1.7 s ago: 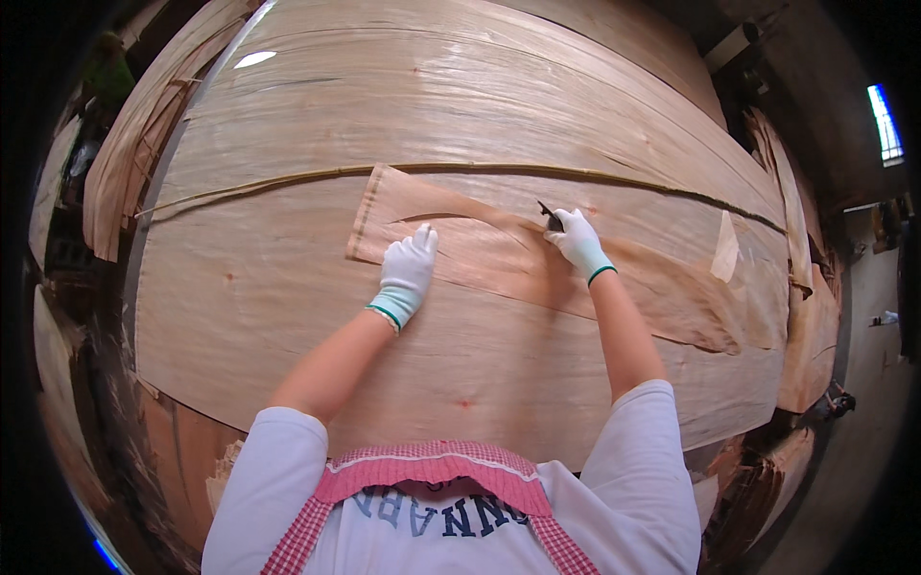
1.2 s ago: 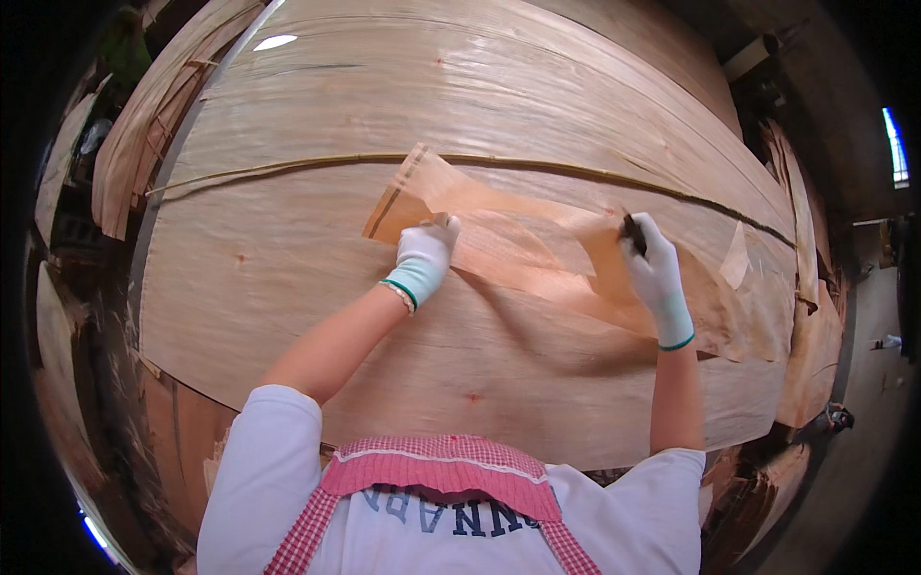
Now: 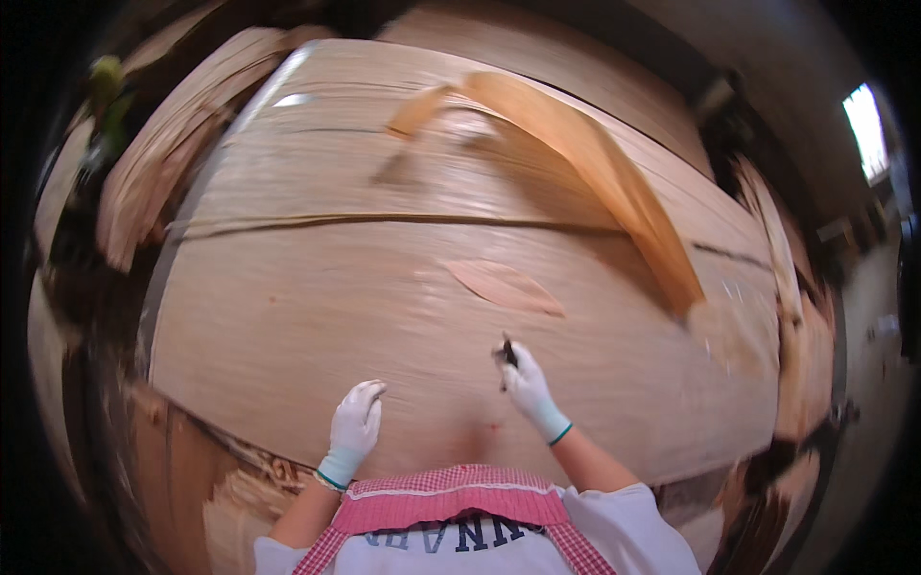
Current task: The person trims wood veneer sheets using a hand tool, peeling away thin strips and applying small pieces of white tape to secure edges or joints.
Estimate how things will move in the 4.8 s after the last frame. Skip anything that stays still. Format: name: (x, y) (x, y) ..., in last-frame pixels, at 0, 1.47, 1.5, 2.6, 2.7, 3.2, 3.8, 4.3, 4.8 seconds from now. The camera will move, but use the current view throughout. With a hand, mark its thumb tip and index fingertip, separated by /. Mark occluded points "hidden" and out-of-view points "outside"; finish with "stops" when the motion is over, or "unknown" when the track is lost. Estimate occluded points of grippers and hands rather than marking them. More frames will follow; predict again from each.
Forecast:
black trimming knife: (507, 356) (701, 469) (707, 467) (779, 268) (775, 286) (757, 351) (757, 386) (692, 454) (595, 440)
white tape strip: hidden (854, 282) (854, 282) (840, 269) (840, 280) (827, 347) (820, 443) (732, 564) (592, 476)
left hand: (379, 402)/(384, 388) (671, 453)/(676, 448) (676, 451)/(681, 445) (766, 305)/(770, 292) (787, 281)/(788, 257) (826, 271)/(823, 274) (790, 372)/(784, 363) (686, 472)/(674, 443) (521, 421)/(520, 417)
right hand: (503, 365)/(499, 353) (702, 463)/(694, 461) (707, 460)/(699, 458) (788, 250)/(783, 249) (782, 267)/(778, 265) (758, 339)/(756, 336) (762, 375)/(752, 362) (687, 440)/(680, 440) (585, 444)/(581, 441)

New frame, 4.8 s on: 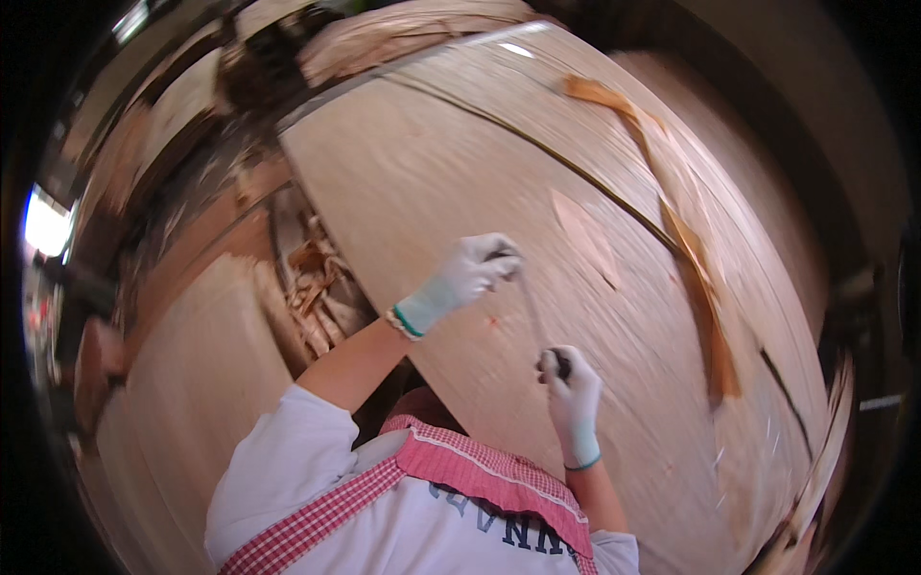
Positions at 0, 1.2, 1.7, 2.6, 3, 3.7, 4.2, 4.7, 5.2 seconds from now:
long wood veneer strip: (684, 216) (684, 216) (684, 216) (684, 216) (688, 206) (563, 167) (638, 177) stops
black trimming knife: (560, 364) (545, 270) (566, 308) (570, 385) (594, 415) (649, 487) hidden hidden hidden
white tape strip: (531, 309) (560, 199) (588, 241) (566, 394) hidden hidden hidden hidden hidden
left hand: (517, 262)/(519, 264) (561, 200)/(567, 191) (567, 258)/(585, 246) (593, 224)/(603, 216) (679, 230)/(690, 222) (551, 99)/(557, 94) (287, 187)/(290, 170) (202, 232)/(201, 225) (217, 168)/(220, 166)
right hand: (549, 355)/(548, 356) (551, 241)/(543, 250) (574, 280)/(570, 287) (557, 380)/(557, 390) (435, 480)/(428, 481) (662, 493)/(654, 483) unknown

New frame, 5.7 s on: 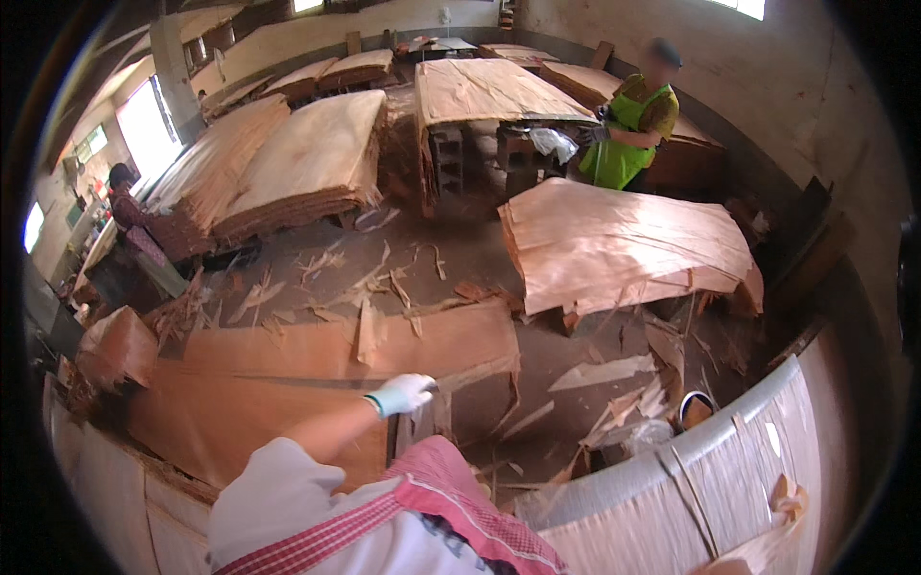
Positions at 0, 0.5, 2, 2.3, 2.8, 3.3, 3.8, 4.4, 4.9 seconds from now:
left hand: (430, 394)/(434, 383) (488, 317)/(495, 314) (573, 289)/(573, 290) (621, 280)/(621, 282) (642, 271)/(641, 274) (632, 270)/(630, 273) (630, 274)/(629, 277) (601, 264)/(598, 267) (597, 274)/(595, 277)
right hand: (616, 538)/(632, 496) (592, 340)/(605, 333) (710, 384)/(716, 392) (728, 411)/(733, 423) (736, 440)/(739, 454) (745, 460)/(747, 474) (717, 456)/(717, 473) (704, 478)/(705, 488) (712, 468)/(713, 483)

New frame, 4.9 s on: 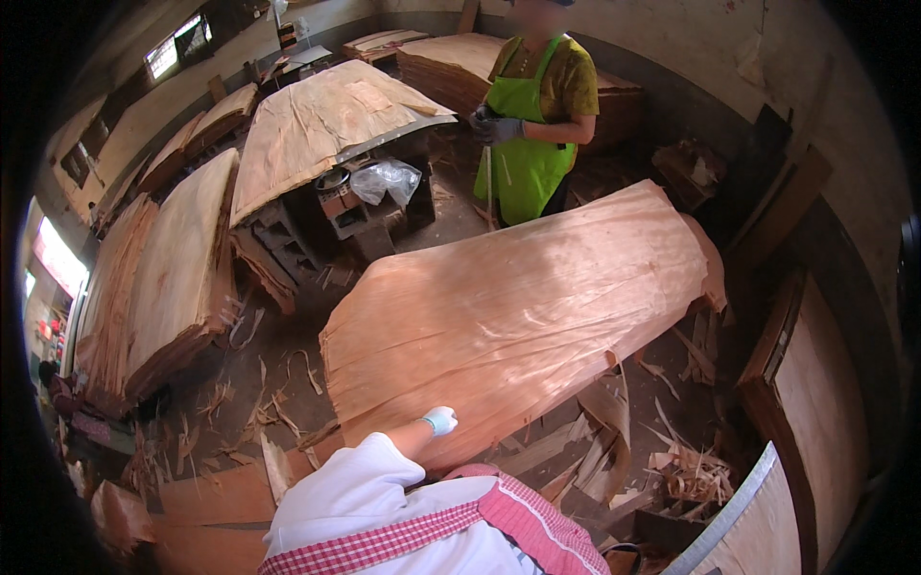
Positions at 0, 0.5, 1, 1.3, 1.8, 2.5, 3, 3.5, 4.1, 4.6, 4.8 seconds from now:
left hand: (454, 421)/(455, 420) (450, 403)/(451, 391) (455, 384)/(452, 375) (437, 346)/(433, 342) (489, 436)/(492, 434) (460, 433)/(459, 436) (481, 442)/(481, 444) (476, 442)/(473, 443) stops

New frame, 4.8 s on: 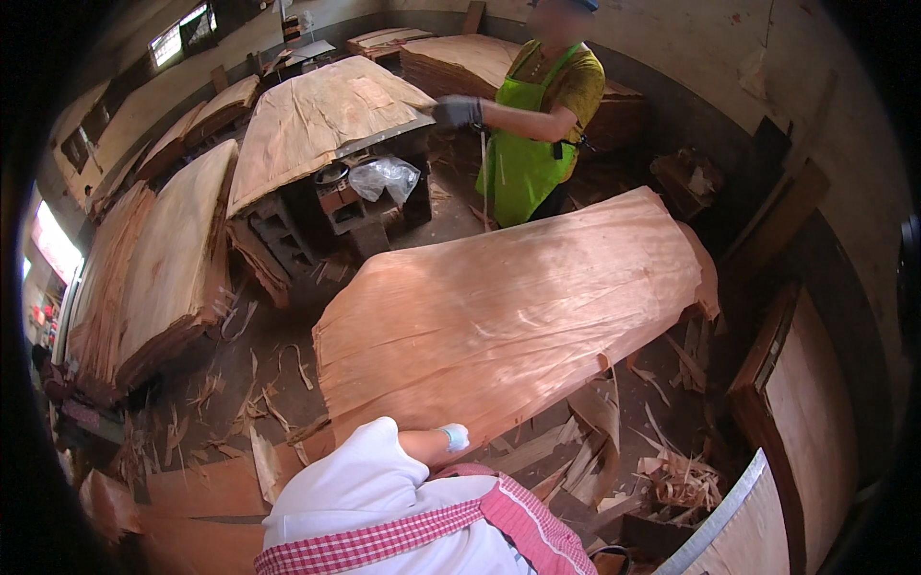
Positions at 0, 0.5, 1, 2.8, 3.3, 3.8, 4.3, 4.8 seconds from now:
left hand: (466, 443)/(463, 446) (463, 445)/(460, 448) (440, 437)/(441, 434) (469, 443)/(467, 444) (475, 440)/(474, 442) (461, 442)/(460, 442) (433, 454)/(430, 456) (444, 452)/(444, 452)

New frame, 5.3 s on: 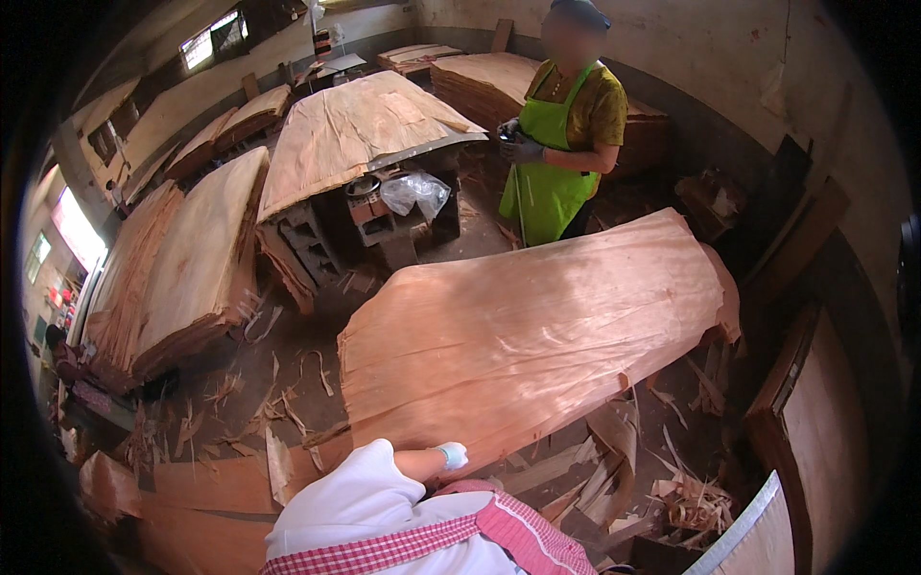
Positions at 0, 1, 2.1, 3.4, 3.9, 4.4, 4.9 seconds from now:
left hand: (466, 462)/(464, 461) (477, 458)/(471, 446) (473, 458)/(470, 462) (500, 457)/(499, 461) (565, 455)/(565, 455) (650, 433)/(646, 434) (735, 392)/(732, 395)

